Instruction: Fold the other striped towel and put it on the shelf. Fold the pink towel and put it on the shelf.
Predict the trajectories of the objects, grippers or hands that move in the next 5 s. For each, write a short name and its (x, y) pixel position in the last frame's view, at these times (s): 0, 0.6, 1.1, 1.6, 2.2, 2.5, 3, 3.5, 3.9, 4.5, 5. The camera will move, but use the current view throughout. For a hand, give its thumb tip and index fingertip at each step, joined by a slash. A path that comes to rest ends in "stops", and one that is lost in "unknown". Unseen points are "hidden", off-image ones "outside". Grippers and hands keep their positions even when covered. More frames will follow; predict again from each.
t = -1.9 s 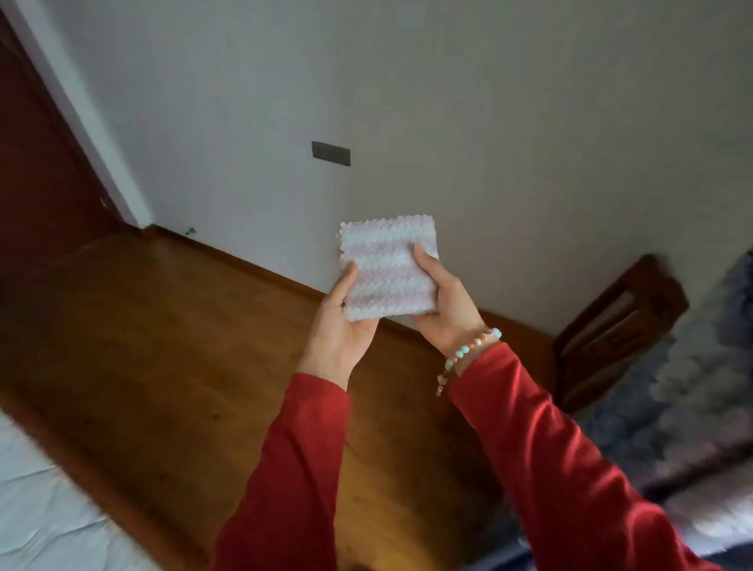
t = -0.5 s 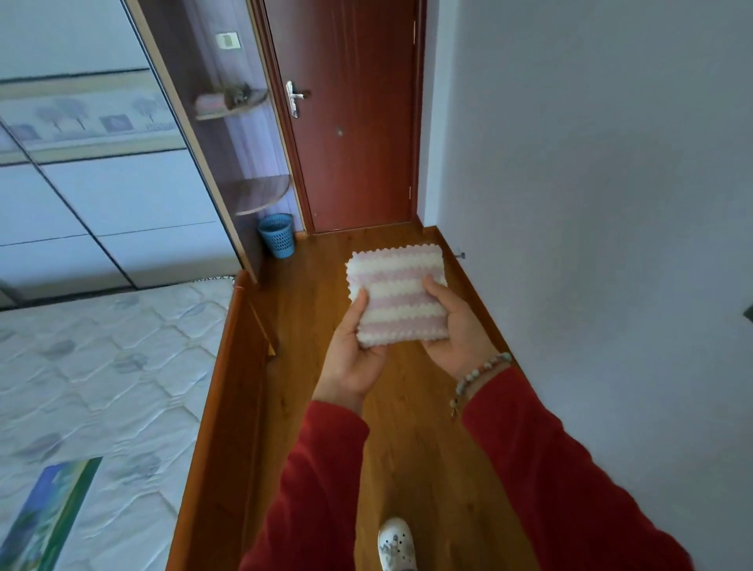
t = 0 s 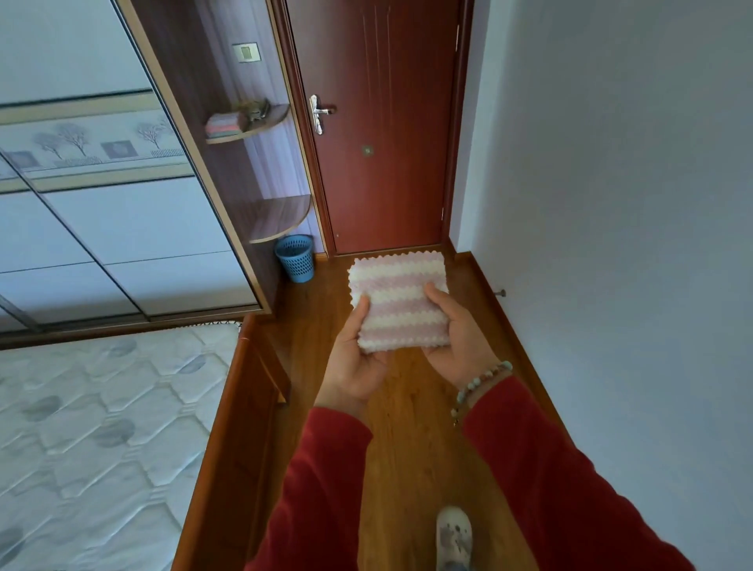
pink and white striped towel: (399, 301) (391, 179) (350, 127) (334, 112) (289, 102) (246, 96) (219, 107) (221, 113) (227, 105) hidden hidden
left hand: (369, 300)/(388, 295) (374, 176)/(383, 176) (336, 127)/(344, 128) (323, 110)/(331, 111) (279, 104)/(285, 103) (238, 96)/(235, 101) (211, 111)/(203, 119) (221, 108)/(208, 118) (213, 98)/(207, 99) (238, 97)/(223, 99) (317, 151)/(303, 154)
right hand: (422, 287)/(413, 281) (404, 164)/(396, 168) (358, 114)/(351, 115) (343, 101)/(335, 106) (295, 94)/(287, 99) (249, 90)/(242, 97) (218, 103)/(214, 102) (218, 109)/(211, 116) (215, 93)/(210, 95) (208, 82)/(203, 87) (246, 145)/(249, 148)

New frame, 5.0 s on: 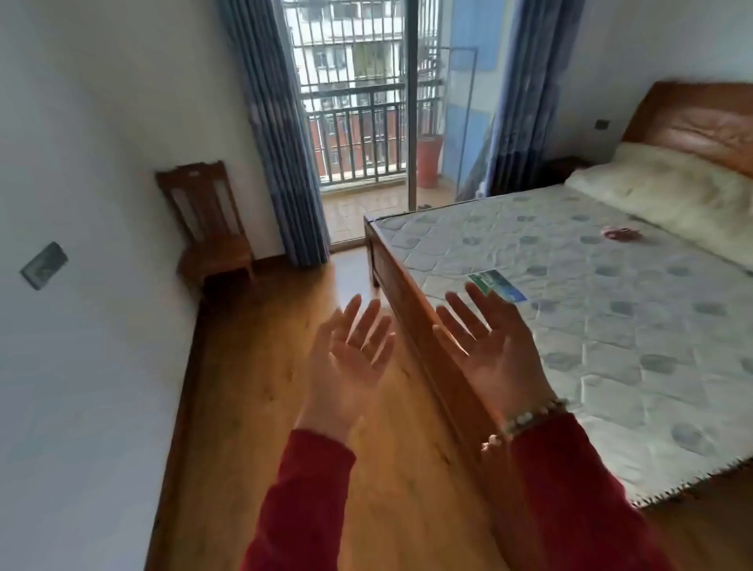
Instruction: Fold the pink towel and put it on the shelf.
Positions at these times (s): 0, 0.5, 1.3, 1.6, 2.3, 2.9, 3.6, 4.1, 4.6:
left hand: (344, 315)/(364, 302) (306, 242)/(317, 238) (281, 171)/(288, 168) (277, 162)/(283, 160) (292, 133)/(296, 132) (288, 120)/(293, 117) (334, 99)/(339, 97) (376, 98)/(381, 97) (416, 95)/(421, 95)
right hand: (484, 298)/(465, 288) (387, 228)/(374, 226) (331, 153)/(324, 154) (322, 153)/(316, 151) (323, 130)/(318, 130) (314, 115)/(310, 115) (365, 97)/(363, 96) (398, 99)/(397, 98) (430, 98)/(433, 100)

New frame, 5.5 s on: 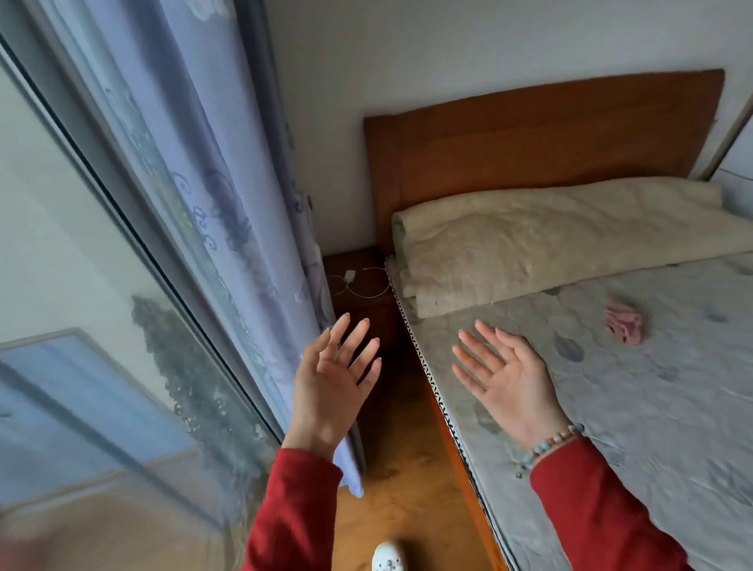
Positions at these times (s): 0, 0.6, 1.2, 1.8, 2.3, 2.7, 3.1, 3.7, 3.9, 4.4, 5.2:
pink towel: (624, 324) (624, 324) (624, 324) (624, 324) (624, 324) (627, 327) (622, 335) (609, 318) (606, 309) (621, 277) (567, 338)
left hand: (336, 335)/(354, 318) (365, 222)/(379, 217) (458, 160)/(471, 163) (590, 160)/(605, 164) (647, 215)/(651, 218) (635, 297)/(637, 300) (632, 321)/(624, 322) (605, 281)/(603, 285) (593, 270)/(596, 273) (613, 230)/(613, 232) (533, 304)/(536, 307)
right hand: (492, 334)/(471, 325) (448, 219)/(439, 220) (514, 173)/(509, 176) (634, 188)/(636, 190) (675, 233)/(673, 235) (642, 314)/(644, 321) (632, 328)/(639, 331) (626, 318)/(628, 324) (632, 314)/(630, 313) (658, 288)/(660, 283) (587, 356)/(585, 355)

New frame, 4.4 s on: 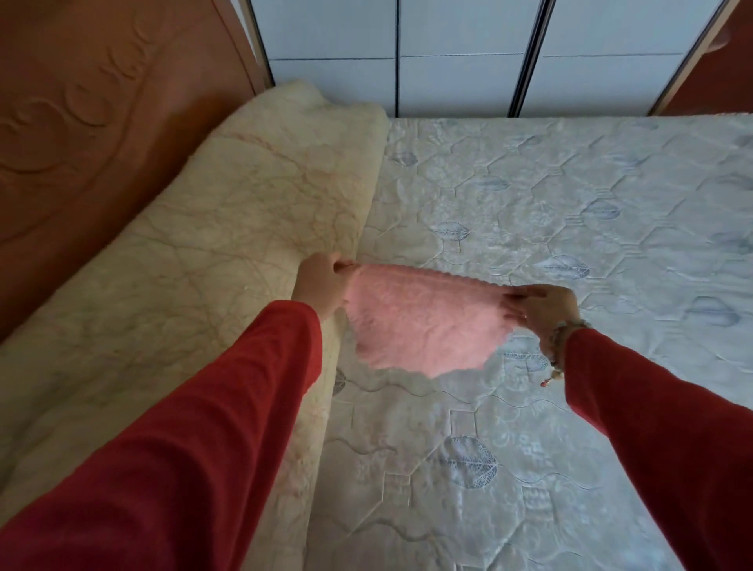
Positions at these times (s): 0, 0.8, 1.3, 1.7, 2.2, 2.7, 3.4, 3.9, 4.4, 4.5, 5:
pink towel: (426, 318) (436, 439) (440, 421) (436, 423) (438, 422) (396, 419) (397, 422) (405, 428) (547, 339) (735, 331) hidden
left hand: (357, 267)/(355, 267) (366, 474)/(374, 471) (374, 392)/(379, 392) (370, 392)/(369, 388) (439, 434)/(433, 396) (393, 398)/(396, 396) (384, 425)/(382, 398) (395, 423)/(391, 428) (522, 329)/(551, 325) (718, 328)/(732, 318) unknown
right hand: (508, 311)/(504, 301) (520, 476)/(521, 481) (499, 395)/(502, 401) (488, 386)/(495, 389) (479, 418)/(491, 425) (400, 398)/(405, 386) (405, 417)/(403, 392) (418, 423)/(422, 432) (611, 345)/(567, 334) outside unknown

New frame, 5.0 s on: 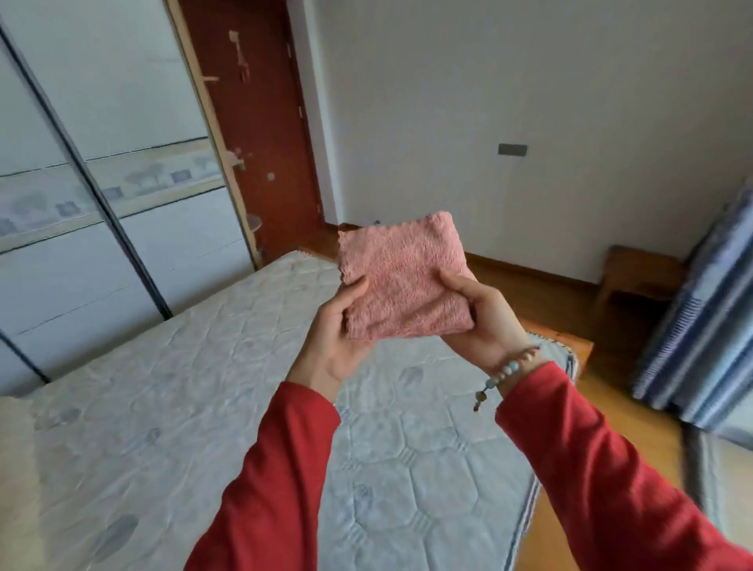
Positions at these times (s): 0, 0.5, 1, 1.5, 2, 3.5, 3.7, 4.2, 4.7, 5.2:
pink towel: (404, 279) outside outside outside (740, 186) (521, 148) (499, 149) (443, 146) (403, 146) (368, 146)
left hand: (375, 282)/(389, 268) (749, 293)/outside outside (741, 215)/(752, 213) (722, 179)/(725, 181) (516, 146)/(514, 147) (495, 146)/(490, 150) (438, 143)/(434, 147) (397, 145)/(396, 147) (362, 145)/(361, 147)
right hand: (435, 279)/(419, 257) outside outside outside outside/(751, 178) (528, 140)/(518, 142) (506, 142)/(497, 145) (448, 139)/(441, 142) (408, 139)/(402, 143) (371, 139)/(367, 141)

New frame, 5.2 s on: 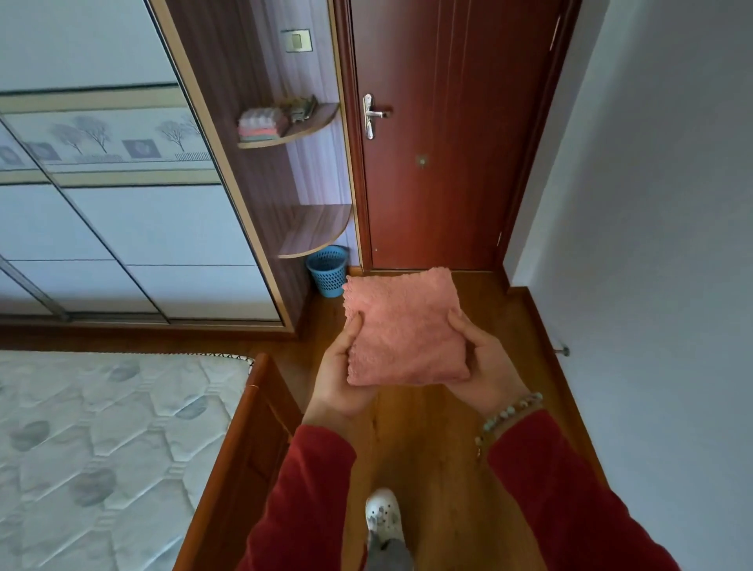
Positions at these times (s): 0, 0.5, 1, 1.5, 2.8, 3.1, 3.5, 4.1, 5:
pink and white striped towel: (261, 118) (261, 118) (261, 118) (261, 118) (261, 118) (261, 118) (268, 122) (277, 129) (285, 85)
pink towel: (405, 328) (375, 192) (372, 143) (354, 116) (258, 107) (261, 102) (262, 116) (262, 117) (282, 69)
stack of folded green, pink and white towels: (262, 133) (262, 133) (262, 133) (262, 133) (262, 133) (262, 133) (270, 135) (282, 139) (289, 94)
left hand: (365, 317)/(383, 310) (350, 187)/(365, 182) (353, 142)/(366, 140) (338, 113)/(348, 116) (243, 107)/(231, 100) (246, 93)/(237, 91) (259, 110)/(245, 114) (250, 106)/(257, 137) (256, 73)/(277, 80)
right hand: (444, 313)/(430, 299) (399, 178)/(391, 176) (388, 129)/(380, 129) (365, 117)/(356, 109) (257, 97)/(247, 92) (251, 88)/(242, 89) (257, 101)/(249, 111) (258, 98)/(259, 115) (291, 62)/(285, 71)

